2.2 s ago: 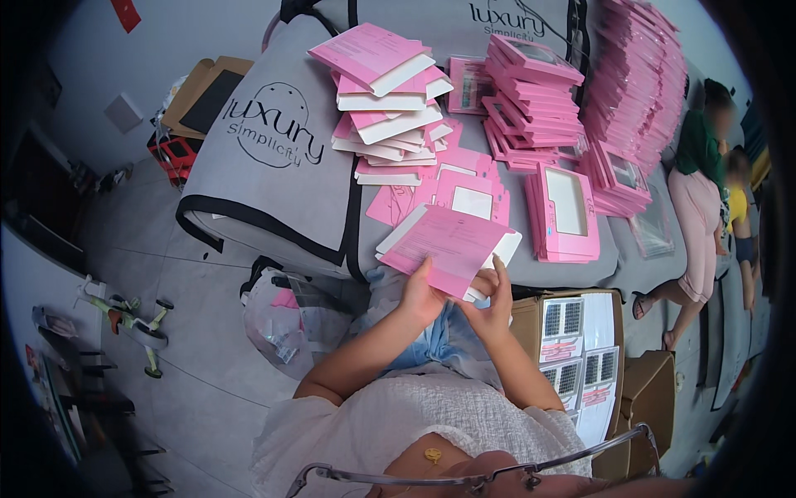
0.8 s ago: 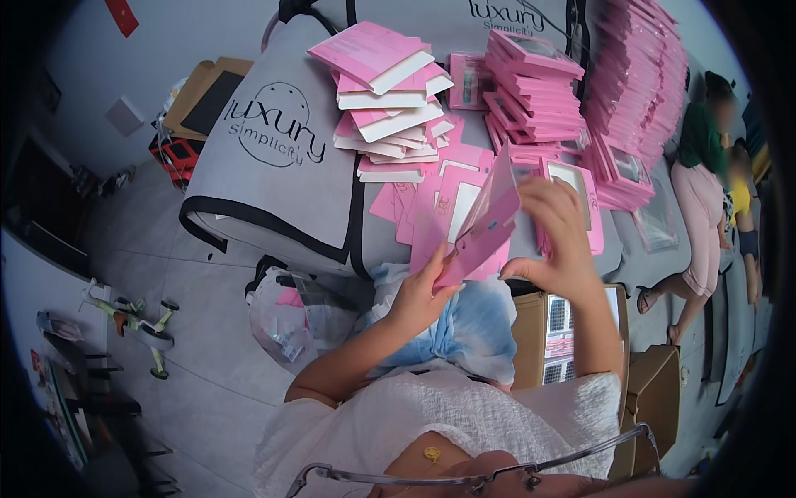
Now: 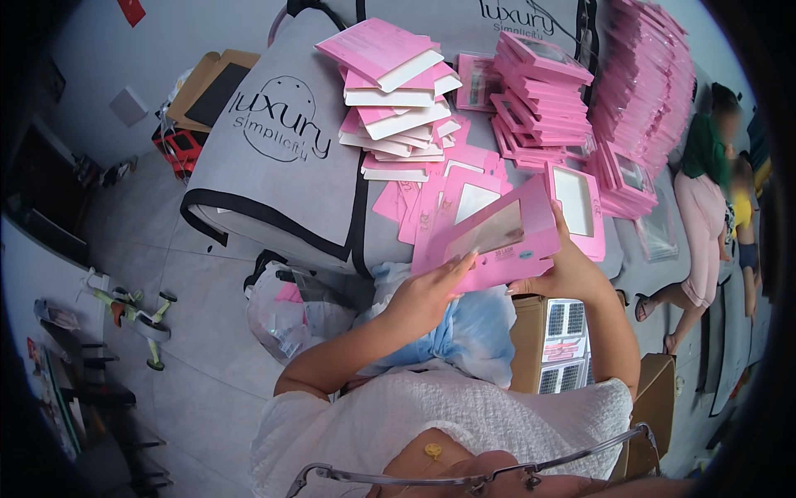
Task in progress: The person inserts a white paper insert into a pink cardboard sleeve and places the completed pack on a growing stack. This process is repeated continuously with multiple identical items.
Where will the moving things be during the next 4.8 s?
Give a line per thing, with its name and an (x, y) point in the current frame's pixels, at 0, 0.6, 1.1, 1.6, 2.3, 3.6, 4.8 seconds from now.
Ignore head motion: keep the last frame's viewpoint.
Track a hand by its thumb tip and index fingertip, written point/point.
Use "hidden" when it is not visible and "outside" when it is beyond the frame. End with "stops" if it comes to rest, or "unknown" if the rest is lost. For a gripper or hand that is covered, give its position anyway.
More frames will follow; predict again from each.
pink cardboard window sleeve: (490, 237) (481, 224) (500, 274) (472, 235) (458, 262) (391, 41) (391, 41)
pink cardboard window sleeve: (470, 202) (470, 202) (470, 202) (470, 202) (470, 202) (477, 222) (439, 243)
left hand: (457, 295)/(474, 251) (468, 286)/(476, 248) (462, 313)/(486, 286) (448, 260)/(454, 241) (436, 267)/(442, 259) (449, 255)/(448, 236) (419, 259)/(439, 251)
right hand: (509, 295)/(507, 252) (507, 291)/(503, 256) (507, 378)/(471, 302) (492, 260)/(491, 226) (480, 239)/(485, 216) (498, 252)/(514, 244) (446, 297)/(471, 258)

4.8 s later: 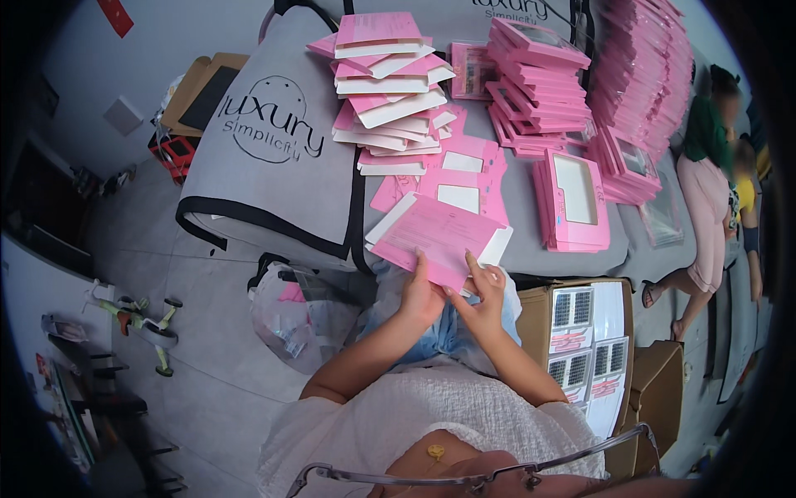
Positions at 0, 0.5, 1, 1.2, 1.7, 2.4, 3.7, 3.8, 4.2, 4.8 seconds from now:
pink cardboard window sleeve: (438, 238) (428, 234) (476, 226) (487, 233) (483, 237) (499, 291) (472, 228) (492, 214) (568, 176) (571, 175)
pink cardboard window sleeve: (459, 198) (459, 198) (459, 198) (459, 198) (459, 198) (459, 198) hidden hidden (458, 223) (436, 223)
left hand: (419, 254)/(440, 245) (435, 259)/(439, 251) (468, 292)/(451, 222) (468, 297)/(472, 231) (476, 292)/(485, 239) (473, 311)/(495, 272) (435, 229)/(443, 218) (442, 217)/(451, 206) (451, 272)/(447, 226) (427, 233)/(448, 221)
right hand: (448, 292)/(472, 251) (455, 282)/(485, 250) (488, 267)/(493, 228) (495, 284)/(484, 267) (514, 303)/(495, 286) (509, 326)/(489, 302) (517, 254)/(529, 233) (538, 238)/(542, 224) (579, 202)/(591, 197) (483, 289)/(478, 273)

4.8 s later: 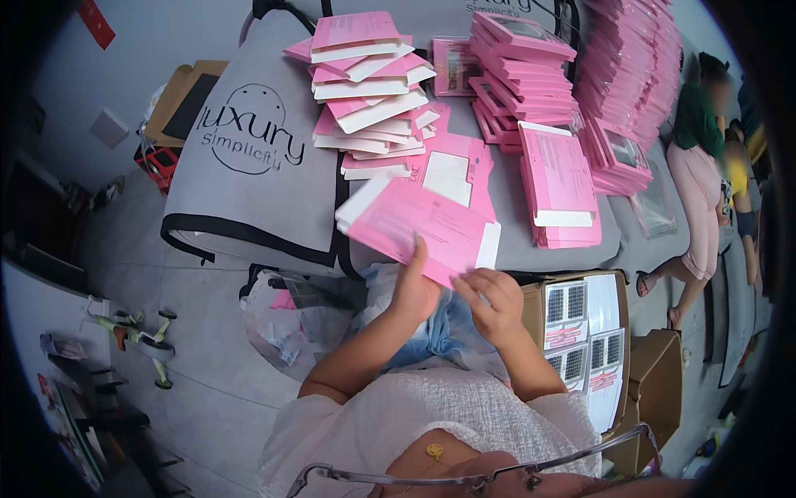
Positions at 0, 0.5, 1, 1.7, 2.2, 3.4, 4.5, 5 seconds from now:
pink cardboard window sleeve: (419, 229) (431, 238) (421, 236) (472, 229) (472, 239) (456, 235) (555, 162) (555, 162)
pink cardboard window sleeve: (448, 176) (448, 176) (448, 176) (448, 176) (448, 176) hidden (454, 211) (424, 227)
left hand: (412, 237)/(434, 223) (406, 250)/(437, 244) (430, 259)/(435, 248) (453, 282)/(441, 219) (457, 282)/(472, 239) (419, 242)/(430, 232) (451, 265)/(437, 232) (400, 226)/(416, 214)
right hand: (472, 291)/(466, 276) (440, 300)/(463, 259) (449, 278)/(477, 246) (494, 265)/(496, 225) (497, 285)/(485, 273) (502, 250)/(513, 225) (489, 251)/(491, 251) (474, 281)/(473, 262)

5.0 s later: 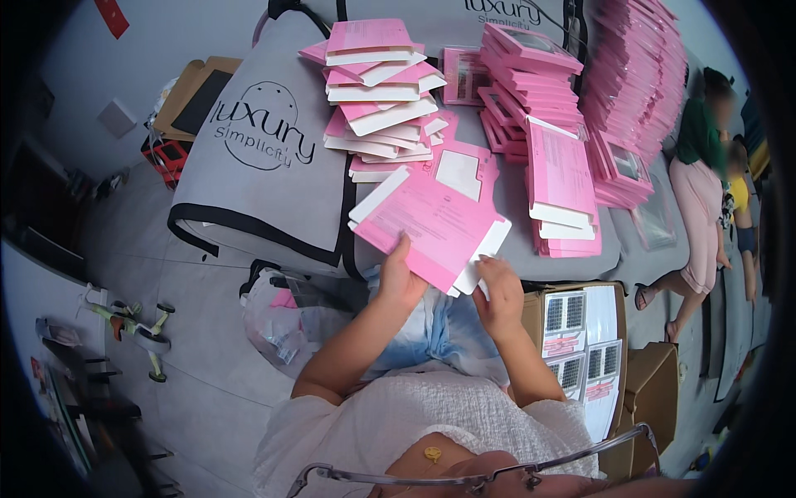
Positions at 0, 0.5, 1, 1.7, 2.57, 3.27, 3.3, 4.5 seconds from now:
pink cardboard window sleeve: (429, 229) (431, 241) (434, 238) (474, 242) (484, 254) (471, 244) (465, 235) (558, 150)
left hand: (405, 228)/(420, 218) (411, 250)/(435, 243) (439, 264)/(439, 253) (464, 296)/(471, 241) (460, 301)/(477, 249) (443, 277)/(450, 257) (442, 268)/(448, 249) (447, 239)/(440, 204)
right hand: (475, 285)/(476, 265) (442, 291)/(473, 251) (466, 282)/(499, 250) (496, 297)/(487, 272) (514, 326)/(499, 307) (541, 249)/(532, 215) (529, 249)/(522, 214) (588, 184)/(596, 178)

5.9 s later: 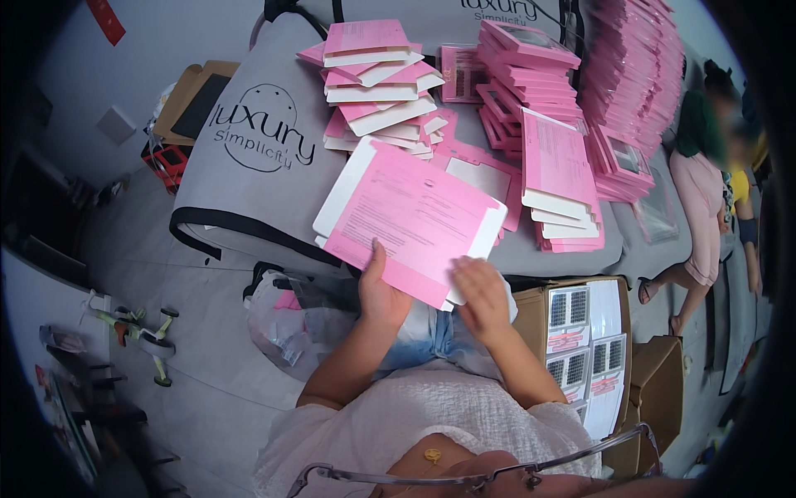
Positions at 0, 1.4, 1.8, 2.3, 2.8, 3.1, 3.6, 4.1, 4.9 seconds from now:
pink cardboard window sleeve: (412, 220) (434, 196) (436, 244) (432, 241) (432, 237) (427, 229) (479, 243) (484, 285) (425, 256)
left hand: (377, 240)/(394, 221) (426, 249)/(430, 232) (423, 268)/(432, 260) (430, 269)/(443, 261) (445, 272)/(444, 256) (447, 269)/(445, 254) (446, 301)/(452, 245) (454, 319)/(475, 277) (406, 258)/(409, 247)
right hand: (456, 298)/(451, 273) (500, 269)/(514, 235) (489, 286)/(484, 263) (444, 299)/(445, 289) (452, 280)/(474, 257) (480, 269)/(510, 243) (499, 280)/(497, 261) (502, 324)/(492, 317) (426, 241)/(423, 218)

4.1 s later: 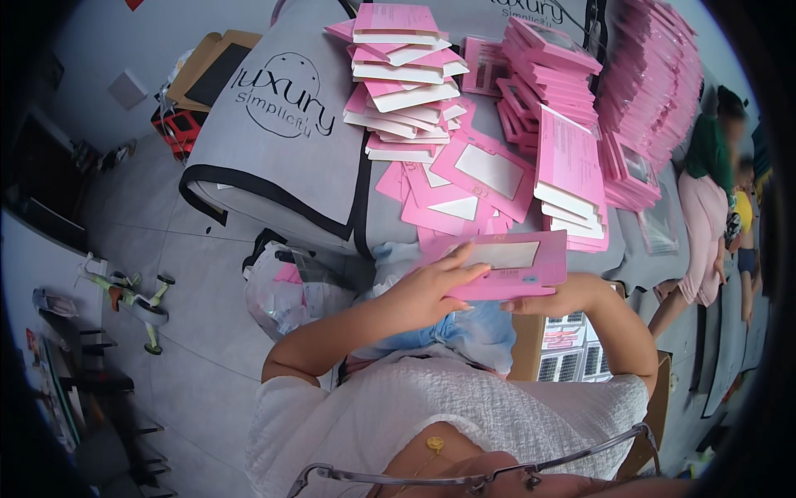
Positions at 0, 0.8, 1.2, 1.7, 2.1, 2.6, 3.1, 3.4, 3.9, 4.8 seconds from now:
pink cardboard window sleeve: (500, 264) (435, 239) (430, 239) (570, 152) stops
pink cardboard window sleeve: (489, 171) (489, 171) (489, 171) (491, 171) (469, 198) (452, 225) (435, 255) (423, 252) (427, 232) (464, 208)
left hand: (461, 301)/(487, 259) (414, 239)/(418, 229) (407, 246)/(411, 236) (496, 220)/(493, 190) (484, 247)/(488, 216) (437, 257)/(438, 235) (398, 246)/(415, 233) (387, 254)/(411, 237) (404, 247)/(429, 232) (453, 275)/(449, 237)
right hand: (510, 308)/(499, 302) (436, 224)/(435, 201) (474, 241)/(485, 218) (603, 168)/(608, 166) (541, 242)/(535, 242) (494, 252)/(499, 243) (478, 294)/(484, 271) (475, 305)/(489, 280) (434, 296)/(466, 257) (523, 252)/(556, 206)

